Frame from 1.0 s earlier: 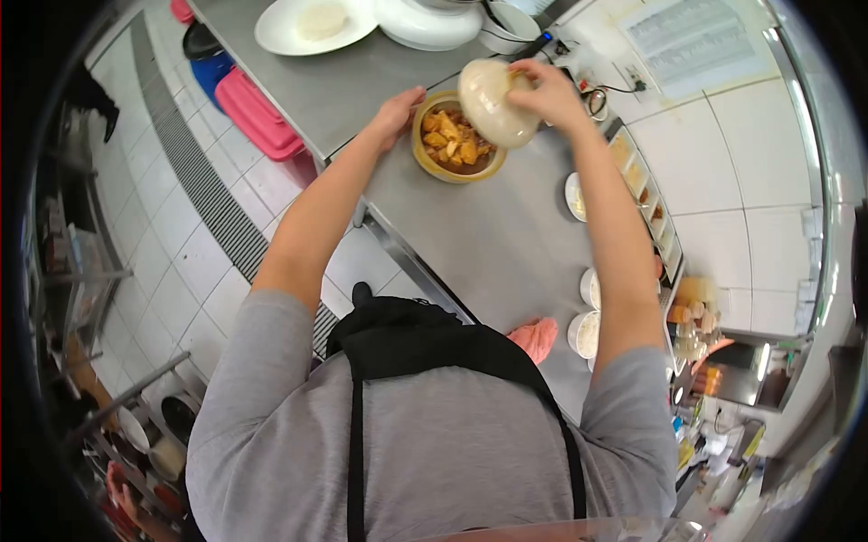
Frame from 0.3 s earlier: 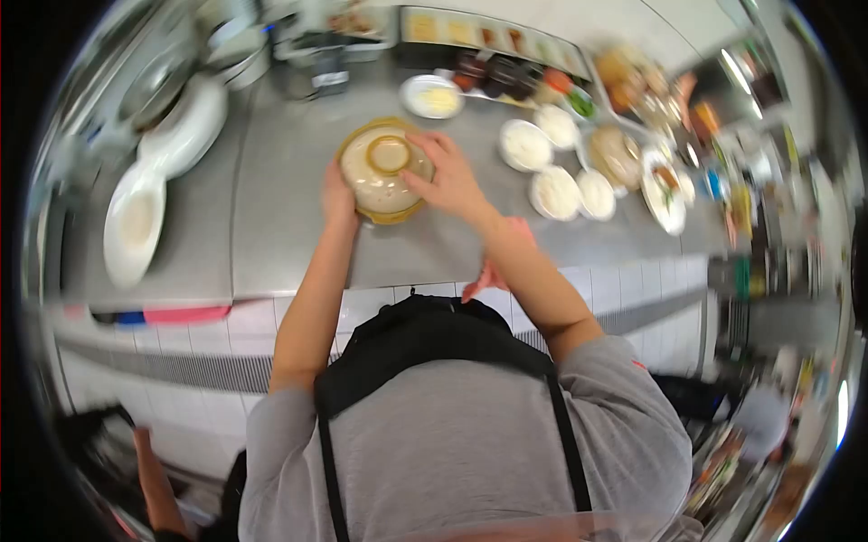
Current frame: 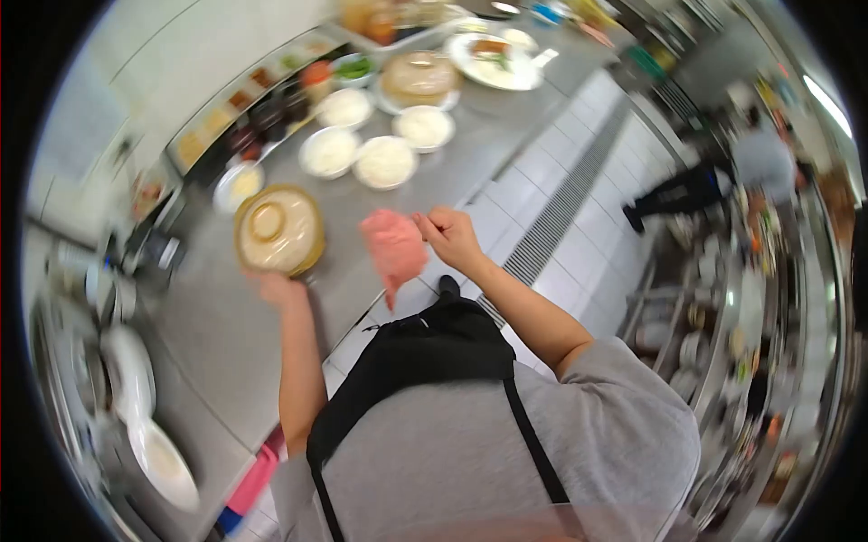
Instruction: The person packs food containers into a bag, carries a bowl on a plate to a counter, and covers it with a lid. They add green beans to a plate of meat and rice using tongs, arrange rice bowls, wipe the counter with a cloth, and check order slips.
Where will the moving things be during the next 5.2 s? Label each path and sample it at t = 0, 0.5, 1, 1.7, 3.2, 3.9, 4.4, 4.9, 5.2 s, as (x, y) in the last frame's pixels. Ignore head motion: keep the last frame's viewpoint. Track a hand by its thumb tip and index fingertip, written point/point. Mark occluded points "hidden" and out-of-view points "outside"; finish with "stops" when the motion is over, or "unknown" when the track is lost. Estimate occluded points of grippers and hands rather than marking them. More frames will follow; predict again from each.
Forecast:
tan clay pot of stew: (282, 236) (295, 217) stops
small round white plate: hidden hidden hidden hidden (719, 190) (713, 203) (714, 191) (678, 117) (669, 135)
left hand: (250, 261)/(254, 250) (341, 216)/(294, 205) (656, 181)/(660, 155) (655, 77)/(656, 66) (673, 101)/(672, 101) (685, 115)/(684, 116) (684, 114)/(683, 114) (672, 110)/(670, 118) (653, 134)/(650, 139)
right hand: (416, 220)/(424, 225) (557, 278)/(559, 268) (604, 381)/(601, 389) (638, 213)/(636, 216) (708, 180)/(705, 181) (709, 204)/(709, 209) (704, 190)/(704, 195) (670, 131)/(670, 137) (669, 147)/(665, 152)

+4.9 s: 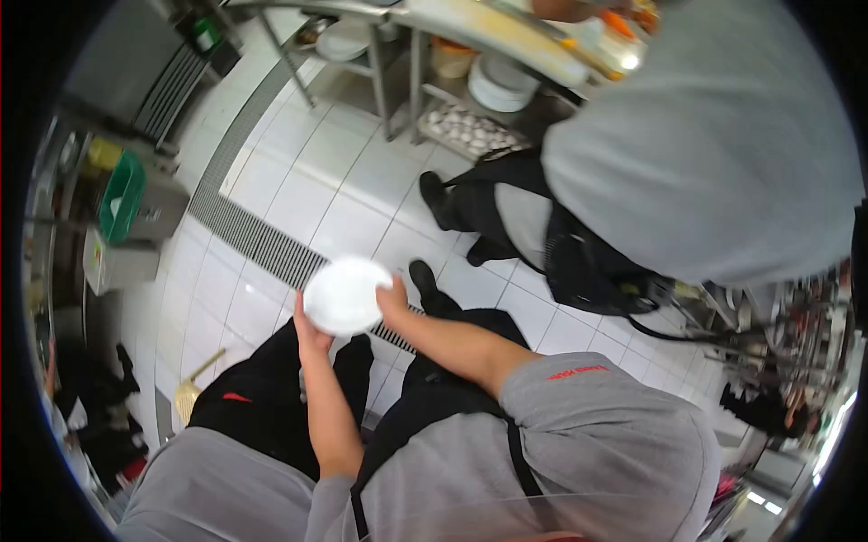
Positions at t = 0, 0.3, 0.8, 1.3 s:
small round white plate: (347, 295) (470, 358) (699, 366) (784, 337)
left hand: (303, 290)/(329, 281) (433, 350)/(433, 341) (681, 349)/(676, 341) (776, 324)/(772, 316)
right hand: (381, 282)/(391, 269) (496, 343)/(496, 337) (709, 379)/(704, 373) (810, 350)/(809, 347)

